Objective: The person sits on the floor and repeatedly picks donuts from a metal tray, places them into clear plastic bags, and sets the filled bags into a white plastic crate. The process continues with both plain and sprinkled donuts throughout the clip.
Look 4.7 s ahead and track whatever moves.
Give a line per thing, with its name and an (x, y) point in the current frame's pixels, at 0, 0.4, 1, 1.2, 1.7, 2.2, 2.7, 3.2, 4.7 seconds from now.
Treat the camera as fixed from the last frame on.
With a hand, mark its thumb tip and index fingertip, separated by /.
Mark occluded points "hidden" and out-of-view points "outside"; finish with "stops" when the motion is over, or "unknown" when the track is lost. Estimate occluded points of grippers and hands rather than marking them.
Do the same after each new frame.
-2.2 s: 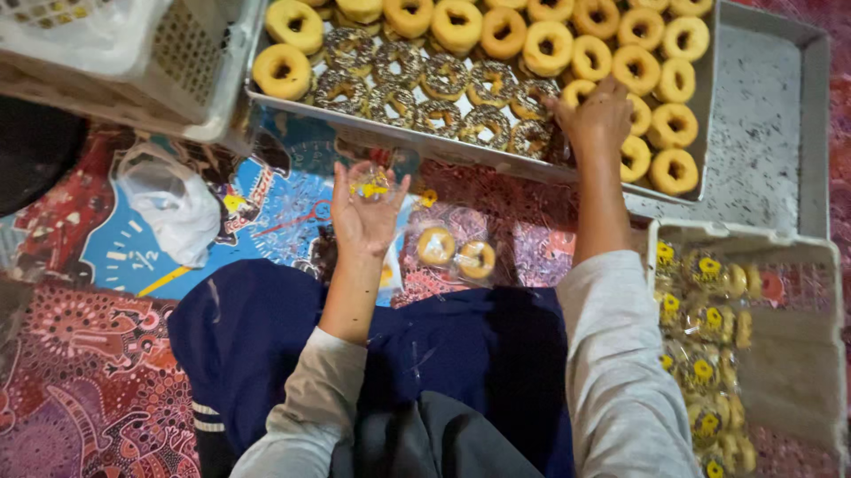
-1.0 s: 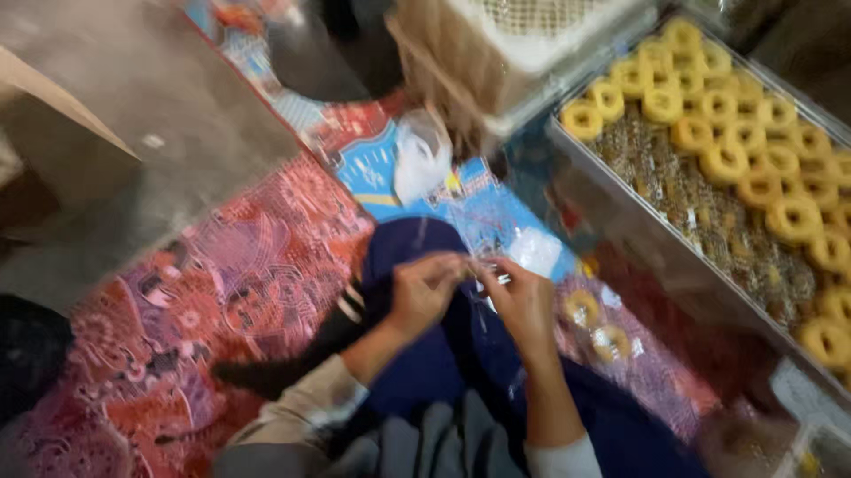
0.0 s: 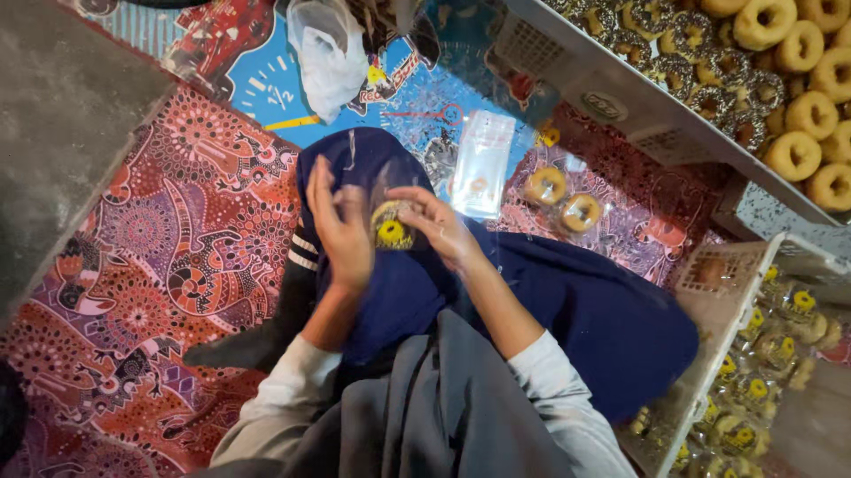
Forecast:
sprinkled donut: (391, 226) (394, 208) (447, 213) (554, 192) (570, 172) (797, 301) (844, 328) outside outside
bagged donut: (545, 186) (545, 186) (545, 186) (545, 186) (545, 186) (620, 205) (542, 204) (524, 207) (604, 261)
bagged donut: (581, 212) (581, 212) (581, 212) (581, 212) (581, 212) (581, 212) (581, 212) (580, 234) (601, 218)
clear plastic bag with yellow logo: (391, 226) (394, 208) (448, 213) (554, 192) (570, 172) (798, 300) (845, 327) outside outside
left hand: (354, 192)/(344, 176) (362, 201)/(367, 204) (430, 229)/(427, 228) (521, 189)/(509, 179) (560, 180)/(553, 163) (635, 250)/(658, 225) (531, 217)/(567, 188) (514, 190)/(534, 197) (603, 267)/(616, 235)
right hand: (400, 220)/(390, 201) (412, 185)/(400, 175) (463, 218)/(472, 203) (564, 192)/(573, 189) (618, 175)/(610, 165) (823, 316)/(805, 291) outside (583, 247)/(597, 215) (631, 234)/(624, 227)

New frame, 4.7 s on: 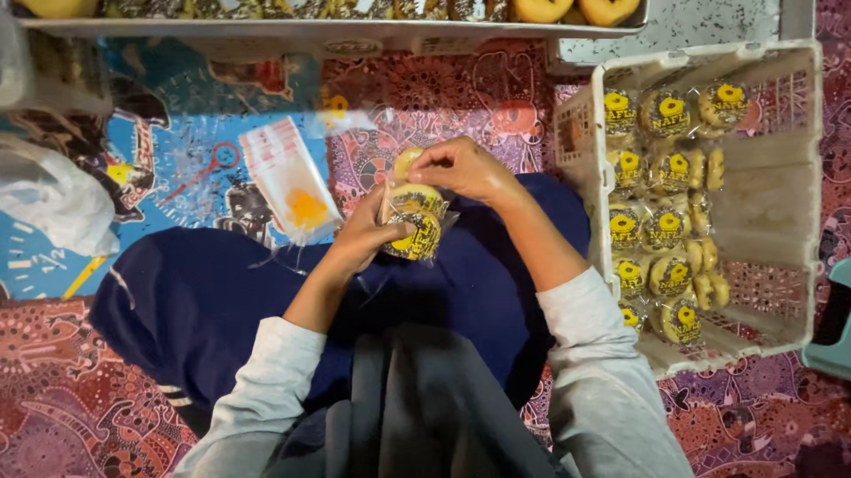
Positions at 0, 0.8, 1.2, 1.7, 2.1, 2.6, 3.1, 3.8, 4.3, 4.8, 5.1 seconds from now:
bagged donut: (412, 219) (443, 176) (561, 168) (703, 183) (712, 191) stops
clear plastic bag with yellow logo: (336, 109) (336, 109) (336, 109) (338, 117) (380, 101) (351, 144) (295, 221) (296, 206) hidden hidden hidden
clear plastic bag with yellow logo: hidden hidden hidden hidden hidden hidden hidden hidden (312, 205) (298, 206) (278, 219)
left hand: (408, 230)/(413, 184) (429, 169)/(425, 150) (511, 144)/(539, 150) (372, 107)/(368, 103) (380, 102)/(378, 97) (346, 136)/(332, 113) (291, 202)/(292, 198) (297, 187)/(291, 175) (300, 184)/(296, 178) (279, 183)/(281, 179) (255, 196)/(249, 190)
right hand: (420, 177)/(415, 172) (457, 209)/(483, 117) (544, 190)/(580, 125) (688, 179)/(743, 163) (448, 127)/(455, 93) (371, 129)/(371, 125) (304, 172)/(302, 170) (329, 168)/(326, 155) (326, 183)/(328, 178) (283, 165)/(279, 145) (270, 199)/(266, 195)

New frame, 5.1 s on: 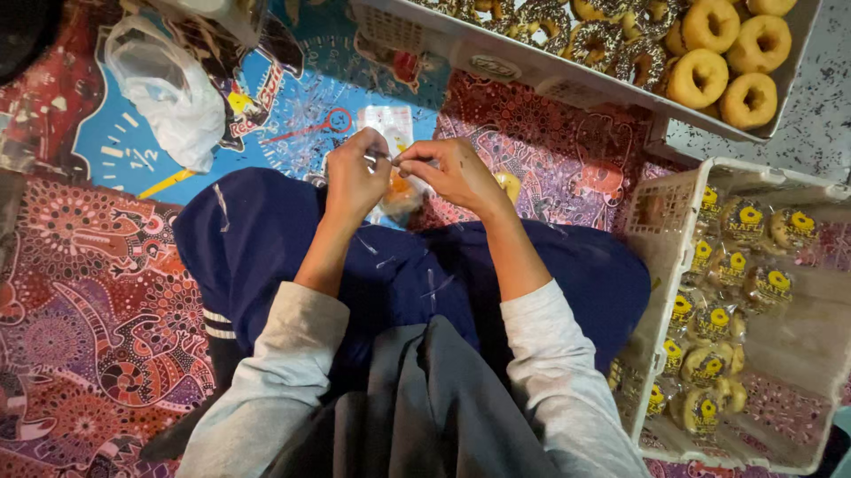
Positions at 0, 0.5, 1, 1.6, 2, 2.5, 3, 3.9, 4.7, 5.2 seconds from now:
sprinkled donut: hidden hidden hidden (684, 84) (536, 193) (456, 167) (410, 120) (281, 277) (294, 262) (269, 235)
clear plastic bag with yellow logo: (399, 186) (357, 187) (466, 99) (451, 107) (427, 102) (439, 135) (403, 112) (282, 269) (292, 256) (269, 235)
left hand: (383, 157)/(381, 151) (332, 142)/(331, 134) (437, 146)/(422, 114) (412, 65)/(441, 72) (384, 79)/(415, 77) (377, 94)/(405, 87) (450, 178)/(420, 134) (257, 258)/(274, 248) (244, 267)/(214, 253) (245, 264)/(255, 272)
right hand: (404, 166)/(399, 160) (418, 162)/(424, 145) (460, 164)/(464, 125) (692, 72)/(741, 56) (528, 222)/(572, 169) (448, 206)/(489, 171) (422, 171)/(440, 129) (295, 271)/(292, 260) (319, 263)/(310, 230) (319, 234)/(323, 236)

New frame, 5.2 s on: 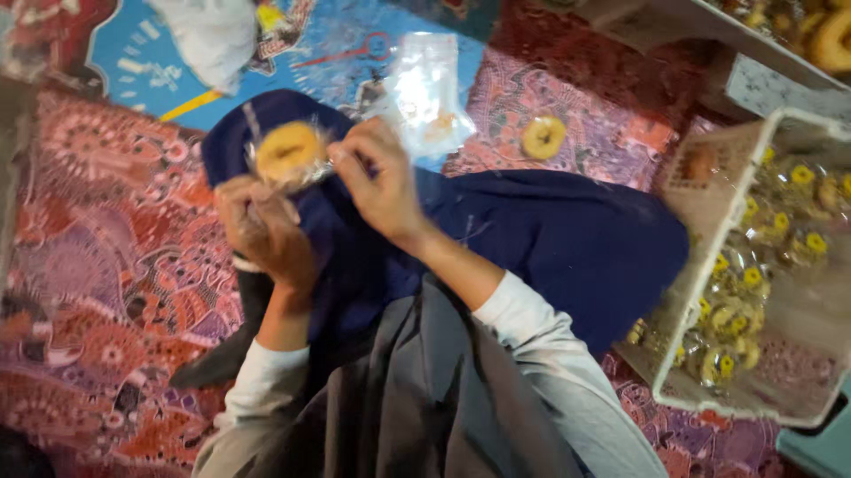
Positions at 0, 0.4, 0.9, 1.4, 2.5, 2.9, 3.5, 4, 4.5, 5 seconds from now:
bagged donut: (543, 137) (543, 137) (551, 112) (796, 226) (829, 297) (829, 297) hidden hidden hidden hidden
sprinkled donut: (290, 154) (496, 138) (557, 133) (765, 242) hidden hidden hidden hidden hidden hidden
sprinkled donut: hidden hidden hidden hidden hidden outside outside outside outside (304, 34)
clear plastic bag with yellow logo: (290, 154) (496, 138) (557, 133) (769, 238) hidden hidden hidden hidden hidden hidden
clear plastic bag with yellow logo: hidden hidden (434, 111) (443, 122) (466, 107) outside outside outside outside (304, 32)
left hand: (263, 184)/(273, 195) (454, 143)/(447, 140) (544, 138)/(531, 119) (458, 84)/(443, 53) (451, 50)/(445, 41) (382, 7)/outside outside outside (355, 4)/outside (400, 151)/(306, 64)
right hand: (345, 157)/(348, 161) (512, 129)/(498, 129) (592, 118)/(574, 116) (795, 258)/(781, 244) (535, 81)/(553, 35) (408, 48)/(399, 5) outside (355, 49)/outside (361, 35)/outside (354, 86)/(353, 9)

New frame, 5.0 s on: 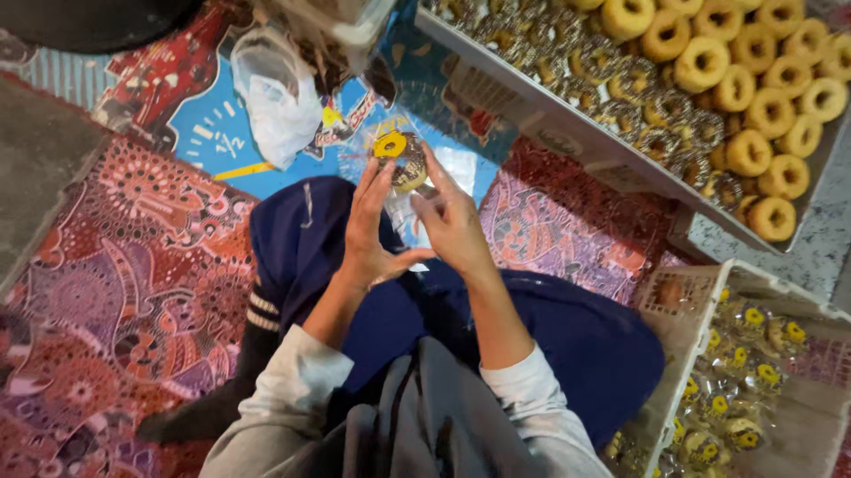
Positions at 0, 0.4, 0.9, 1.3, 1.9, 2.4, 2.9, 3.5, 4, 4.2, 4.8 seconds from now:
sprinkled donut: (398, 159) (341, 249) (341, 266) (344, 248) (327, 212) (500, 215) (505, 234) stops
sprinkled donut: hidden hidden hidden hidden hidden hidden hidden hidden outside (460, 103) (401, 127)
clear plastic bag with yellow logo: (395, 157) (342, 243) (335, 259) (344, 240) (327, 213) (499, 216) (505, 234) stops
clear plastic bag with yellow logo: hidden hidden hidden hidden (451, 206) (456, 206) (470, 214) (430, 107) (347, 73) (355, 71) (399, 111)
left hand: (438, 250)/(385, 175) (305, 244)/(319, 236) (324, 234)/(329, 224) (317, 239)/(321, 218) (311, 235)/(309, 253) (441, 213)/(436, 189) (461, 182)/(443, 148) (417, 109)/(409, 94) (302, 73)/(342, 68) (306, 73)/(342, 61) (441, 219)/(407, 141)
right hand: (412, 195)/(424, 144) (364, 243)/(359, 231) (344, 244)/(323, 224) (380, 250)/(377, 223) (383, 225)/(382, 230) (516, 206)/(523, 201) (474, 184)/(473, 177) (431, 151)/(428, 141) outside (454, 112)/(480, 69) (405, 165)/(428, 105)

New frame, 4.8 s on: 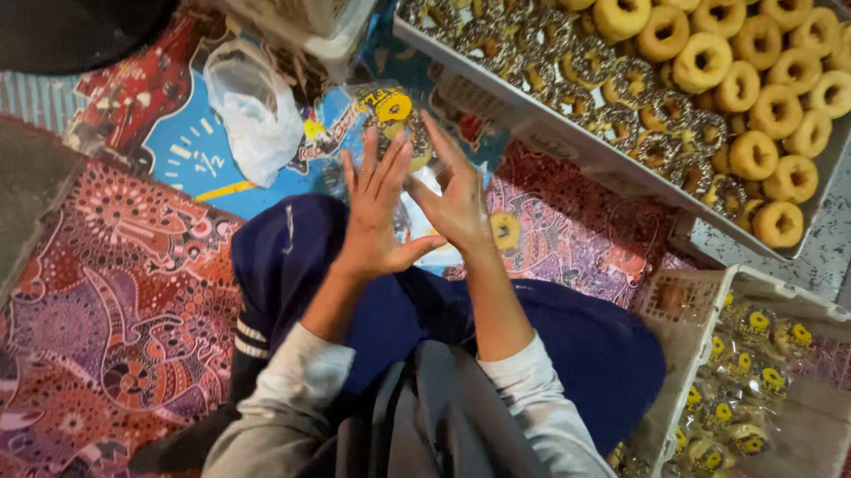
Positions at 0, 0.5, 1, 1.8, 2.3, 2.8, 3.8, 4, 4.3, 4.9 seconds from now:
sprinkled donut: (503, 231) (503, 231) (503, 231) (503, 231) (510, 244) (511, 231) (759, 437) (766, 442) (762, 430) (743, 428)
sprinkled donut: (399, 137) (331, 275) (333, 277) (350, 242) (513, 231) (522, 219) (764, 423) (771, 451) outside outside
clear plastic bag with yellow logo: (503, 231) (503, 231) (503, 231) (503, 231) (510, 244) (511, 231) (759, 437) (766, 442) (762, 430) (743, 428)
clear plastic bag with yellow logo: (394, 126) (329, 266) (329, 269) (353, 244) (514, 231) (529, 220) (765, 423) (772, 452) outside outside
left hand: (443, 232)/(405, 154) (306, 252)/(316, 250) (302, 258)/(308, 243) (325, 261)/(325, 274) (502, 237)/(494, 235) (537, 252)/(529, 220) (416, 204)/(416, 206) (414, 206)/(412, 208) (420, 206)/(419, 207) (431, 209)/(435, 208)
right hand: (404, 176)/(427, 111) (334, 269)/(332, 260) (385, 200)/(387, 175) (386, 246)/(391, 251) (524, 225)/(534, 212) (550, 229)/(529, 226) (756, 440)/(839, 477) (755, 429)/(822, 444) (739, 413)/(814, 427) (747, 474)/outside

